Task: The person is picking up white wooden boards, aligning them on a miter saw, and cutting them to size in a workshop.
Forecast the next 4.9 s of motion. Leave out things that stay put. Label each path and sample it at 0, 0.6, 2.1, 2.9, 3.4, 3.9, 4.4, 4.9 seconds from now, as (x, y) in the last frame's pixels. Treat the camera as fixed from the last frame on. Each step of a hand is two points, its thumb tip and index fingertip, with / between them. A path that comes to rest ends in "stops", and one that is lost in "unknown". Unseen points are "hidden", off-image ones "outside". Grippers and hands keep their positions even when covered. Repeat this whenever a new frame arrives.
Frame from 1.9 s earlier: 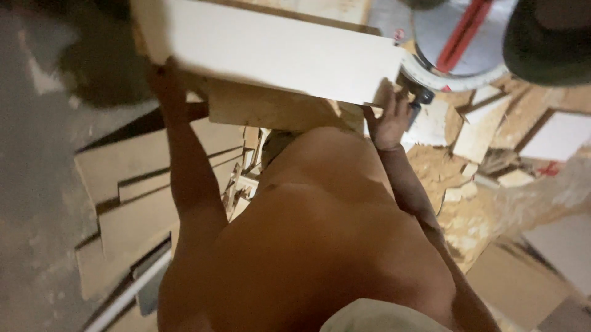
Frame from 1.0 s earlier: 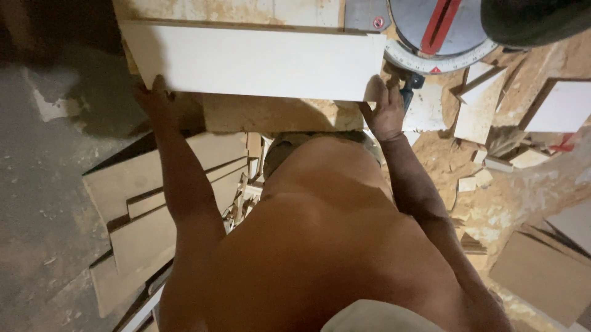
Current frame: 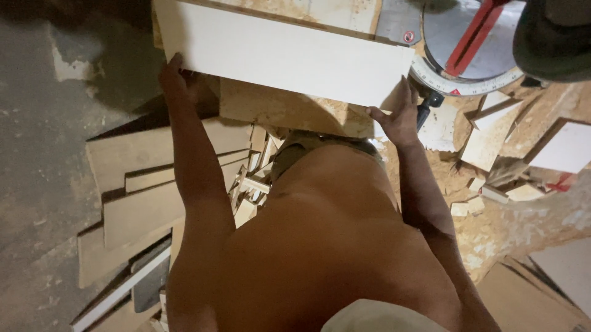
plain white board: (284, 55) (282, 45) (293, 14) (294, 18) (297, 5) outside hidden hidden
white board with pencil lines: hidden hidden (253, 48) (253, 48) (293, 17) (291, 31) (305, 23) (306, 29)
left hand: (180, 54)/(180, 55) (167, 44)/(165, 42) (178, 13)/outside (223, 56)/(174, 14) (192, 17)/outside (191, 66)/(156, 32) (190, 57)/(173, 51) (189, 56)/(171, 53)
right hand: (366, 109)/(405, 75) (390, 103)/(401, 72) (414, 69)/(420, 36) (404, 62)/(408, 39) (429, 9)/(443, 6) (380, 69)/(420, 32) (396, 65)/(425, 39) (403, 61)/(418, 56)

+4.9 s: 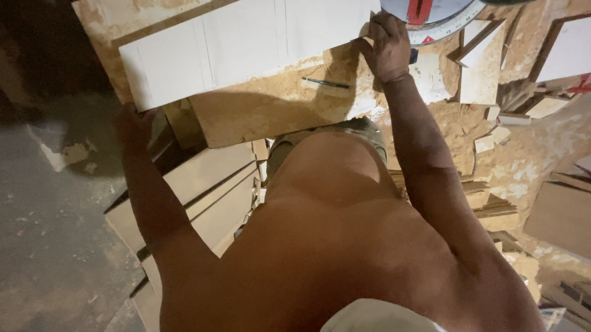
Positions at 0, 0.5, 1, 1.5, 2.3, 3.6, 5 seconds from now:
white board with pencil lines: (249, 44) (247, 42) (259, 44) (253, 42) (243, 46) (235, 43) (239, 43)
dark pencil: (325, 83) (325, 83) (325, 83) (325, 83) (325, 83) (316, 89) (402, 4)
left hand: (158, 110)/(141, 114) (146, 108)/(135, 108) (139, 87)/(133, 99) (138, 67)/(129, 76) (134, 69)/(133, 74) (132, 63)/(115, 81) (135, 70)/(124, 79)
right hand: (357, 36)/(369, 26) (357, 40)/(363, 30) (365, 37)/(364, 31) (359, 37)/(361, 34) (356, 38)/(361, 37) (333, 94)/(330, 80) outside/(383, 9)

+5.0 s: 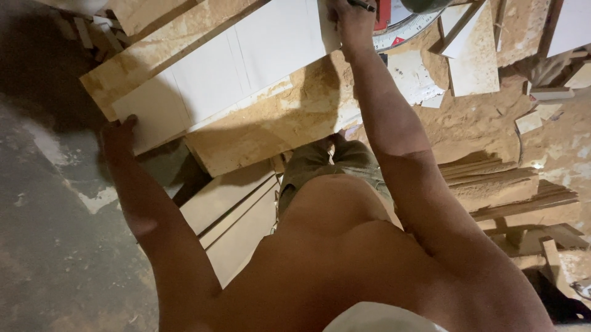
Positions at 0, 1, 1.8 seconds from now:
white board with pencil lines: (226, 70) (229, 69) (239, 143)
dark pencil: (360, 5) (341, 97) hidden
left hand: (136, 116)/(131, 124) (193, 91)/(144, 59) (252, 174)/(231, 119)
right hand: (333, 4)/(341, 15) (331, 98)/(340, 109) (348, 132)/(351, 132)

